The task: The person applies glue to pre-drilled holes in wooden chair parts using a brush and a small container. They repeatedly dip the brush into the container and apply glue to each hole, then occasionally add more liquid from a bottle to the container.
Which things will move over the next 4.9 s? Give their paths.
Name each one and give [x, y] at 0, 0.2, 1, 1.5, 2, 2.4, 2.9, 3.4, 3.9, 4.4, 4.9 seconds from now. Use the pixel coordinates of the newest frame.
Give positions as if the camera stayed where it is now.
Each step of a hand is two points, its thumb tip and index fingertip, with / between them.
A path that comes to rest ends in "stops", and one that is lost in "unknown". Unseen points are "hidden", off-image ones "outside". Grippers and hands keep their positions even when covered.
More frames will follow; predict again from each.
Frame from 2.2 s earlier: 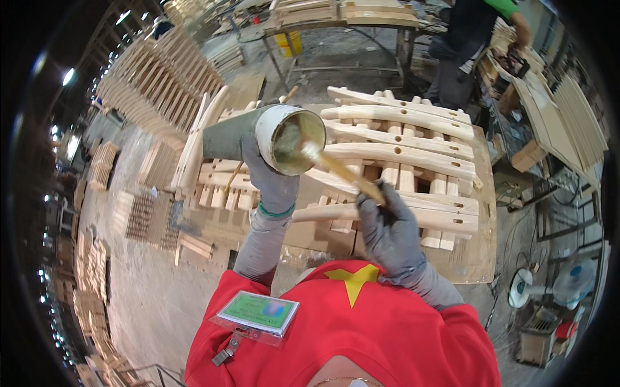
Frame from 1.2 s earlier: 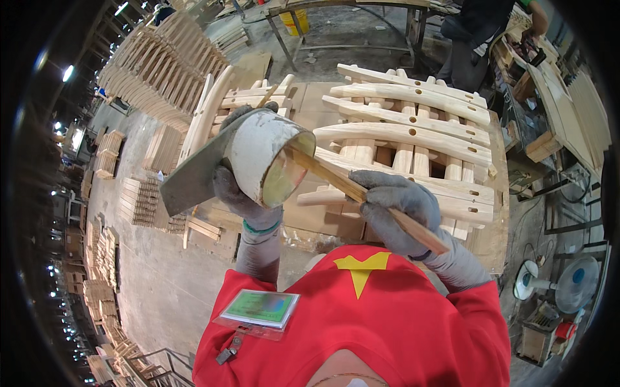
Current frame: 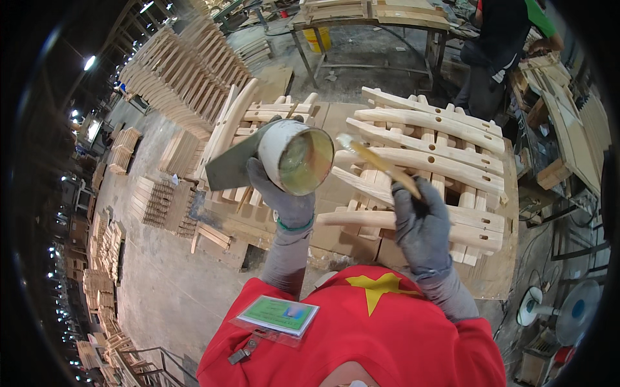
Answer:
white glue cup with flat handle: [293, 157] [301, 159] [318, 175] [297, 184] [291, 185] [301, 183] [303, 166] [307, 158] [343, 145] [363, 129] [307, 119]
flat wooden glue paddle: [387, 169] [371, 193] [426, 174] [403, 177] [372, 224] [375, 231] [378, 239] [362, 233] [403, 219] [437, 196] [386, 190]
thin wooden applicator stick: [261, 169] [283, 131] hidden hidden [279, 150] hidden hidden hidden [235, 134] [257, 124] hidden
left hand: [251, 164]/[265, 129] [269, 169]/[275, 138] [335, 200]/[313, 145] [255, 174]/[289, 148] [258, 193]/[264, 160] [251, 184]/[276, 147] [230, 170]/[275, 111] [283, 168]/[261, 112] [333, 143]/[328, 103] [356, 125]/[352, 90] [321, 132]/[265, 110]
right hand: [415, 192]/[409, 183] [400, 193]/[394, 186] [439, 174]/[439, 156] [460, 165]/[439, 165] [370, 231]/[372, 214] [380, 256]/[369, 250] [389, 259]/[375, 256] [381, 257]/[374, 244] [414, 239]/[404, 235] [428, 207]/[438, 187] [418, 198]/[403, 190]

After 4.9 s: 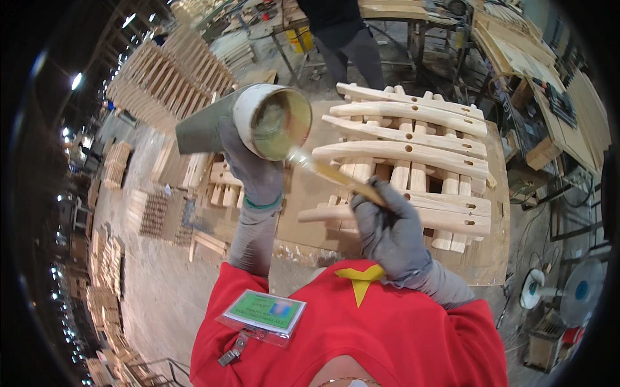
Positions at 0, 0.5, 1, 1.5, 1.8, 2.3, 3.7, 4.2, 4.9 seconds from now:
white glue cup with flat handle: [270, 122] [279, 220] [300, 202] stops
flat wooden glue paddle: [354, 184] [424, 173] [379, 189] [352, 215] [351, 183] [380, 210] [386, 217] [371, 189] [370, 189]
thin wooden applicator stick: hidden hidden hidden [376, 209] [398, 219] [439, 238] [469, 206] [510, 209] [511, 196]
left hand: [286, 133]/[230, 118] [263, 227]/[273, 228] [272, 231]/[276, 223] [355, 214]/[356, 221] [344, 212]/[354, 224] [359, 234]/[365, 210] [367, 224]/[382, 225] [367, 191]/[375, 187] [367, 191]/[374, 187]
right hand: [387, 189]/[371, 182] [427, 202]/[436, 182] [424, 188]/[392, 178] [367, 235]/[368, 203] [463, 209]/[468, 198] [430, 241]/[436, 238] [477, 212]/[477, 208] [515, 199]/[512, 203] [499, 189]/[500, 193]

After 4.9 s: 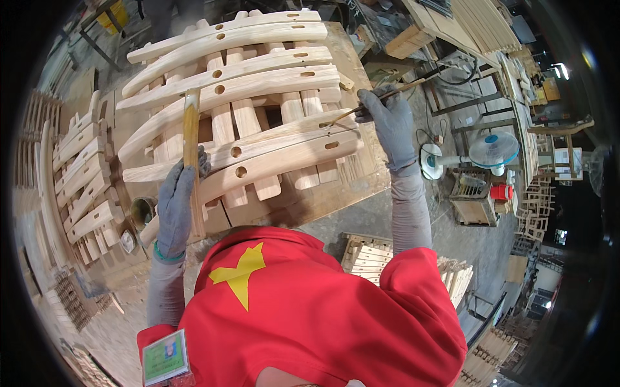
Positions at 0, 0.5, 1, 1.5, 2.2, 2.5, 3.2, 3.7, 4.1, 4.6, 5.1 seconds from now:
flat wooden glue paddle: [192, 163] [193, 161] [191, 164] [214, 186] [221, 206] [217, 208] [189, 164] stops
thin wooden applicator stick: [382, 98] [359, 96] [368, 109] [386, 121] [328, 175] [325, 172] [388, 135] [382, 125] [372, 128] [393, 132] [373, 135]
left hand: [188, 169]/[197, 156] [189, 171]/[198, 156] [188, 171]/[196, 156] [201, 195]/[218, 198] [209, 219]/[227, 216] [206, 221]/[224, 220] [191, 173]/[200, 173] stops
right hand: [362, 93]/[364, 97] [334, 105]/[343, 104] [372, 99]/[371, 101] [394, 121]/[391, 114] [305, 189]/[319, 185] [312, 181]/[327, 176] [383, 127]/[380, 127] [368, 120]/[370, 123] [352, 134]/[355, 133] [385, 130]/[383, 124] [375, 132]/[371, 128]

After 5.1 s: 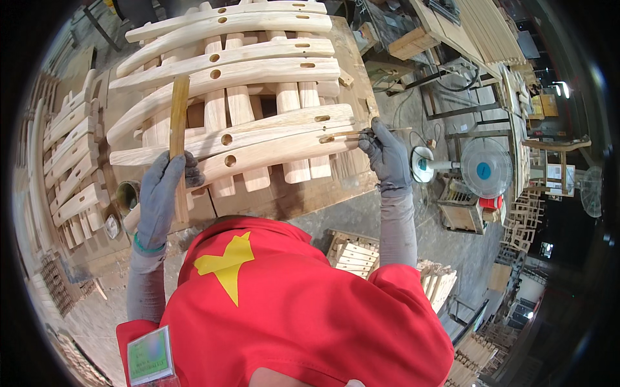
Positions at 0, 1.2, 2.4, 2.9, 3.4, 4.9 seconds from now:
flat wooden glue paddle: [177, 148] [174, 151] [205, 203] [194, 208] [192, 202] [179, 192]
thin wooden applicator stick: [370, 134] [382, 130] [301, 175] [309, 161] [311, 174] [285, 186]
left hand: [178, 159]/[188, 157] [177, 163]/[188, 163] [185, 206]/[216, 194] [175, 216]/[213, 206] [195, 234]/[190, 189] [172, 232]/[171, 192]
right hand: [372, 131]/[368, 126] [395, 132]/[387, 127] [320, 176]/[325, 171] [304, 182]/[321, 180] [306, 194]/[319, 188] [292, 205]/[287, 202]

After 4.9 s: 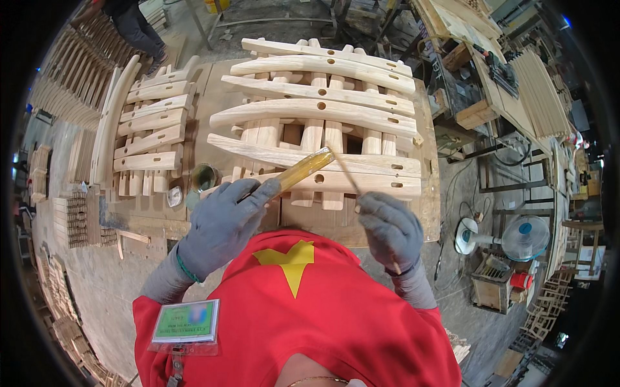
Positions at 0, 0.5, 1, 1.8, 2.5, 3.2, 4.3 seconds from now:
flat wooden glue paddle: [281, 184] [273, 206] [274, 208] [279, 208] [258, 192] [264, 193] [271, 195]
thin wooden applicator stick: [366, 205] [371, 205] [379, 181] [402, 157] [448, 178] [432, 172] [436, 179]
left hand: [260, 213]/[276, 180] [264, 221]/[276, 197] [262, 225]/[276, 203] [265, 224]/[279, 204] [250, 208]/[259, 190] [255, 205]/[264, 187] [261, 208]/[272, 189]
right hand: [366, 222]/[366, 217] [369, 230]/[370, 226] [389, 203]/[389, 198] [423, 164]/[424, 150] [456, 180]/[455, 173] [445, 169]/[440, 166] [447, 180]/[445, 175]

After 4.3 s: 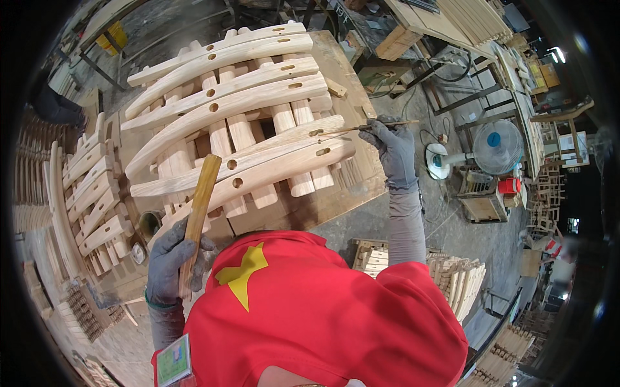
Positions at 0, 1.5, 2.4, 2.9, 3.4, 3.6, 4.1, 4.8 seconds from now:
white glue cup with flat handle: [148, 224] [148, 224] [148, 224] [148, 224] [148, 224] [148, 224] [157, 223] [179, 280]
flat wooden glue paddle: [196, 224] [188, 245] [237, 246] [286, 258] [303, 246] [278, 263] [253, 300] [359, 302]
thin wooden applicator stick: [368, 127] [270, 205] [270, 260] [322, 286] [312, 308] [308, 316] [290, 321] [380, 308]
left hand: [190, 242]/[197, 217] [195, 253]/[201, 245] [193, 283]/[165, 265] [184, 261]/[159, 247] [180, 254]/[162, 239] [179, 259]/[166, 244] [171, 243]/[157, 230] [211, 265]/[213, 268]
right hand: [380, 124]/[377, 119] [263, 226]/[248, 205] [253, 278]/[252, 250] [292, 292]/[303, 265] [302, 290]/[317, 266] [281, 304]/[296, 285] [262, 330]/[274, 319] [355, 324]/[371, 306]

